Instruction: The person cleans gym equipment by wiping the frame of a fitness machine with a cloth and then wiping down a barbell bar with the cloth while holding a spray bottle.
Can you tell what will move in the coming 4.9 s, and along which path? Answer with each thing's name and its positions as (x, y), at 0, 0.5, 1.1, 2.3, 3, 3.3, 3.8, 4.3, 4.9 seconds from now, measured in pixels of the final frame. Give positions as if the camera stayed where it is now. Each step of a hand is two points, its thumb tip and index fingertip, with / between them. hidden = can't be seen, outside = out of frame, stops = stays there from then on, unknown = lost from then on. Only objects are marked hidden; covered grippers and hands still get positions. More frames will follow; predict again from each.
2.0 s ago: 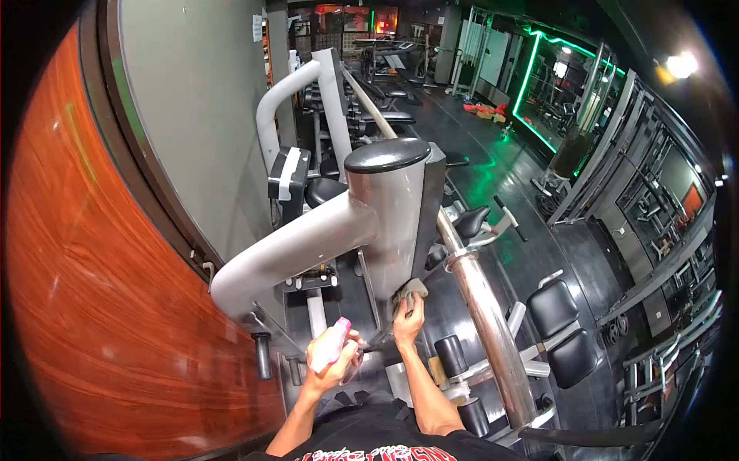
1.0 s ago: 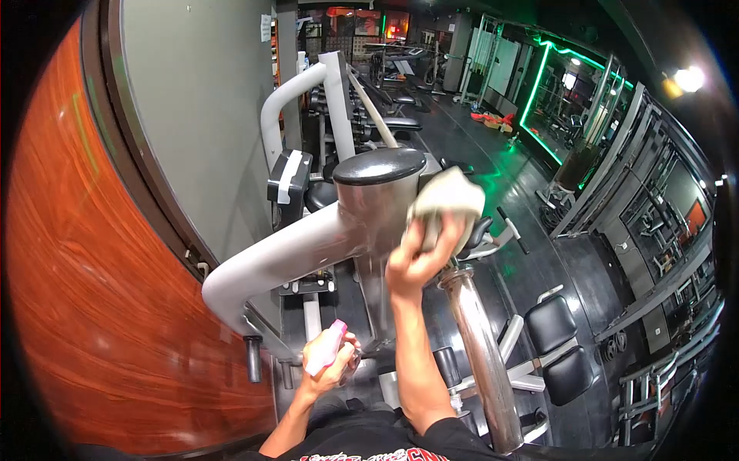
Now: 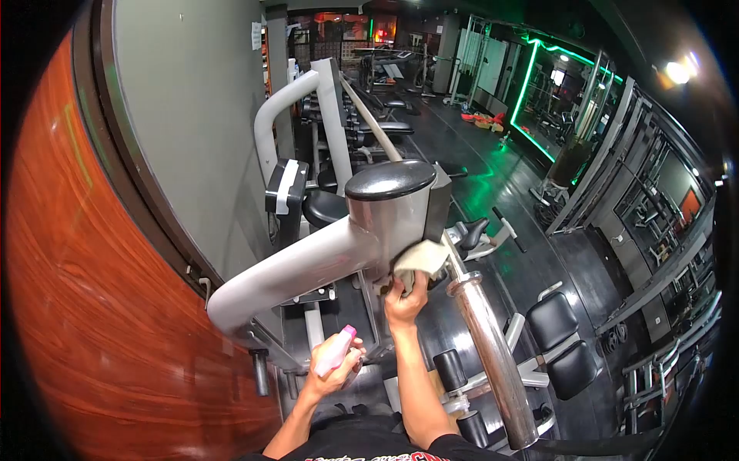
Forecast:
beige cleaning cloth: (419, 260) (415, 310) (445, 206) (416, 270) (404, 316) (389, 266) (363, 322) (322, 303) (260, 334)
pink spray bottle: (338, 352) (333, 366) (338, 365) (329, 385) (319, 392) (324, 390) (315, 390) (294, 398) (270, 420)
left hand: (357, 353)/(356, 342) (352, 370)/(353, 360) (357, 367)/(358, 355) (351, 385)/(352, 378) (340, 389)/(340, 383) (345, 389)/(346, 382) (336, 390)/(337, 379) (315, 395)/(314, 385) (289, 412)/(284, 403)
right hand: (393, 274)/(410, 262) (418, 309)/(429, 306) (415, 234)/(430, 210) (392, 294)/(403, 283) (396, 331)/(401, 320) (368, 294)/(361, 285) (361, 327)/(364, 315) (333, 296)/(339, 283) (256, 335)/(259, 323)

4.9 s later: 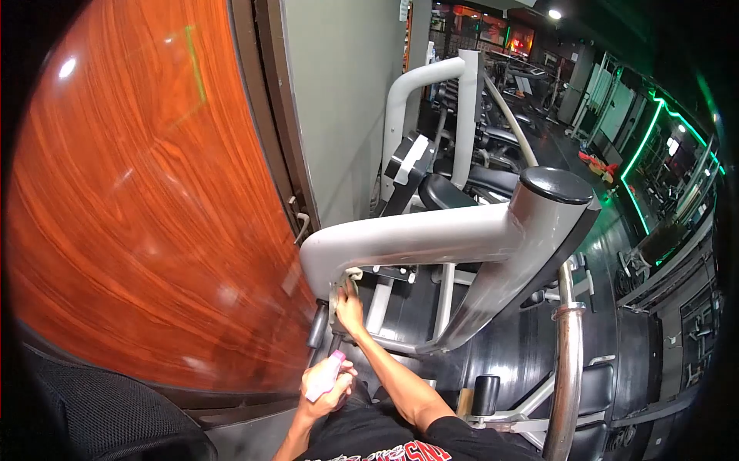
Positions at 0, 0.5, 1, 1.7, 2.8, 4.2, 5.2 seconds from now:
beige cleaning cloth: (342, 288) (425, 291) (479, 311) (484, 318) (549, 263) (594, 247) (483, 332)
pink spray bottle: (326, 377) (364, 374) (387, 367) (393, 364) (394, 363) (408, 351) (402, 355)
left hand: (350, 376)/(349, 366) (388, 377)/(390, 367) (410, 372)/(412, 361) (413, 371)/(416, 360) (416, 370)/(420, 359) (427, 357)/(431, 347) (420, 362)/(425, 351)
right hand: (339, 288)/(345, 278) (451, 275)/(436, 265) (509, 319)/(502, 301) (466, 323)/(469, 317) (560, 258)/(581, 253) (575, 249)/(608, 241) (486, 335)/(499, 325)

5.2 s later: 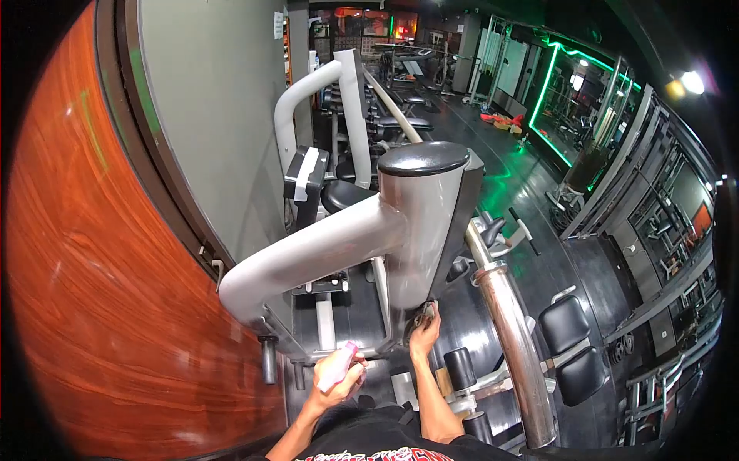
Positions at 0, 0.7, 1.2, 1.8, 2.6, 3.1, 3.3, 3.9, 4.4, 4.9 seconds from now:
beige cleaning cloth: (421, 316) (426, 268) (420, 309) (439, 233) (413, 309) (422, 266) (420, 308) (413, 272) (365, 308) (355, 291)
pink spray bottle: (338, 366) (342, 365) (347, 367) (341, 369) (341, 375) (343, 373) (343, 373) (339, 371) (328, 372) (321, 375)
left hand: (358, 367)/(359, 356) (363, 364)/(362, 356) (367, 367)/(366, 355) (362, 368)/(362, 360) (361, 375)/(360, 365) (364, 371)/(363, 363) (363, 371)/(363, 361) (360, 366)/(359, 358) (347, 367)/(346, 359) (342, 369)/(340, 360)
right hand: (425, 318)/(434, 304) (401, 274)/(403, 252) (421, 311)/(436, 299) (396, 234)/(426, 208) (408, 322)/(410, 302) (399, 281)/(385, 257) (405, 322)/(393, 304) (385, 286)/(380, 261) (370, 300)/(370, 291) (375, 276)/(369, 267)

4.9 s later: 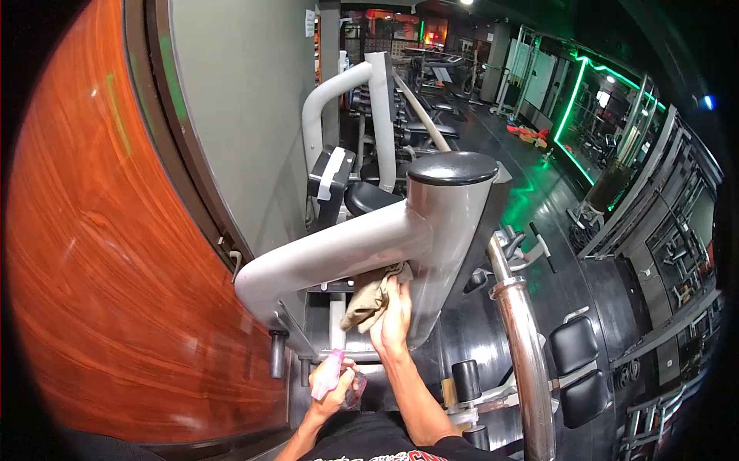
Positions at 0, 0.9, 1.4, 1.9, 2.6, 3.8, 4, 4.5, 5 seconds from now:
beige cleaning cloth: (373, 295) (455, 265) (430, 311) (439, 289) (436, 316) (498, 214) (496, 216) (460, 286) (431, 335)
pink spray bottle: (330, 376) (342, 373) (342, 375) (350, 374) (345, 374) (359, 367) (353, 366) (359, 368) (359, 373)
left hand: (352, 371)/(351, 362) (363, 371)/(364, 363) (363, 373)/(363, 364) (370, 375)/(371, 366) (365, 374)/(365, 365) (381, 370)/(384, 360) (375, 367)/(378, 357) (381, 372)/(383, 361) (381, 374)/(383, 363)
right hand: (394, 281)/(389, 272) (430, 271)/(433, 249) (412, 326)/(405, 307) (416, 305)/(430, 295) (425, 325)/(433, 311) (455, 221)/(492, 196) (461, 214)/(495, 195) (444, 294)/(457, 278) (429, 338)/(438, 324)

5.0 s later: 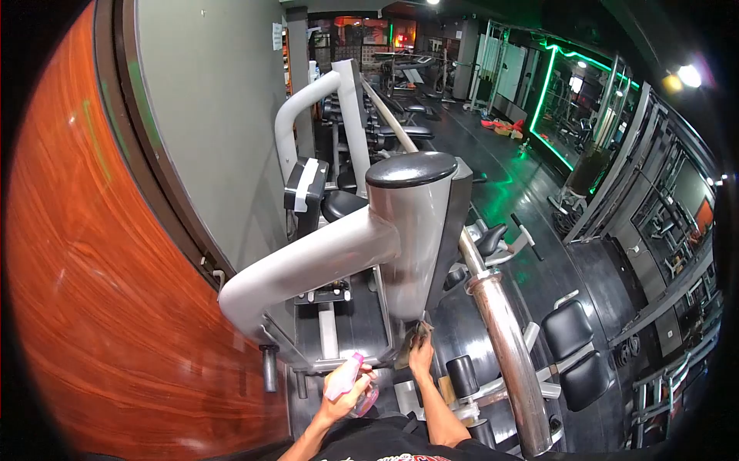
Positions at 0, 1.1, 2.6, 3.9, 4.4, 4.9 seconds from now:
beige cleaning cloth: (418, 335) (421, 318) (408, 168) (420, 305) (461, 201) (435, 304)
right hand: (416, 338)/(423, 324) (419, 325)/(428, 311) (370, 179)/(371, 150) (406, 314)/(412, 297) (422, 220)/(455, 191) (425, 309)/(435, 295)

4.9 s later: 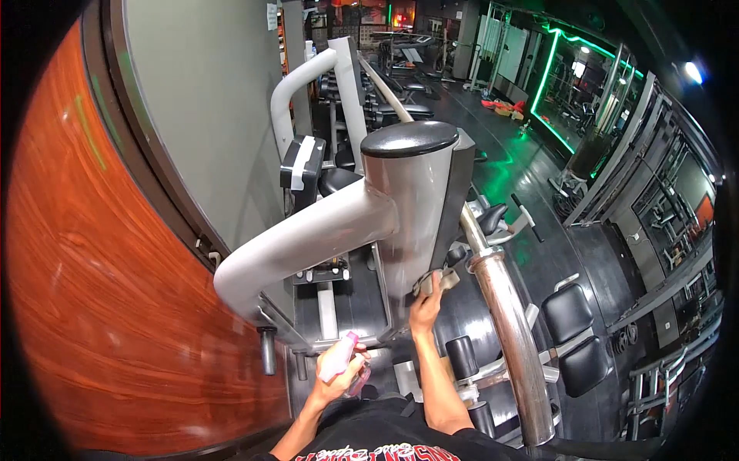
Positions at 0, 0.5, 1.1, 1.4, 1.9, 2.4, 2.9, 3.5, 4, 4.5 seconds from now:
beige cleaning cloth: (435, 282) (414, 247) (416, 307) (425, 247) (409, 311) (400, 264) (407, 328) (383, 285) (437, 266) (438, 272)
pink spray bottle: (341, 357) (336, 361) (332, 371) (337, 374) (338, 380) (327, 376) (320, 382) (322, 377) (321, 376) (332, 373)
left hand: (360, 359)/(361, 348) (357, 361)/(357, 350) (353, 370)/(353, 360) (360, 373)/(359, 363) (359, 381)/(358, 369) (350, 375)/(349, 365) (339, 380)/(338, 370) (342, 376)/(342, 365) (342, 376)/(341, 364) (353, 371)/(352, 360)
right hand: (425, 288)/(434, 274) (391, 265)/(392, 241) (414, 314)/(420, 297) (405, 266)/(414, 242) (412, 315)/(420, 299) (375, 275)/(364, 257) (415, 318)/(419, 310) (418, 280)/(403, 269) (418, 284)/(428, 258) (428, 281)/(447, 265)

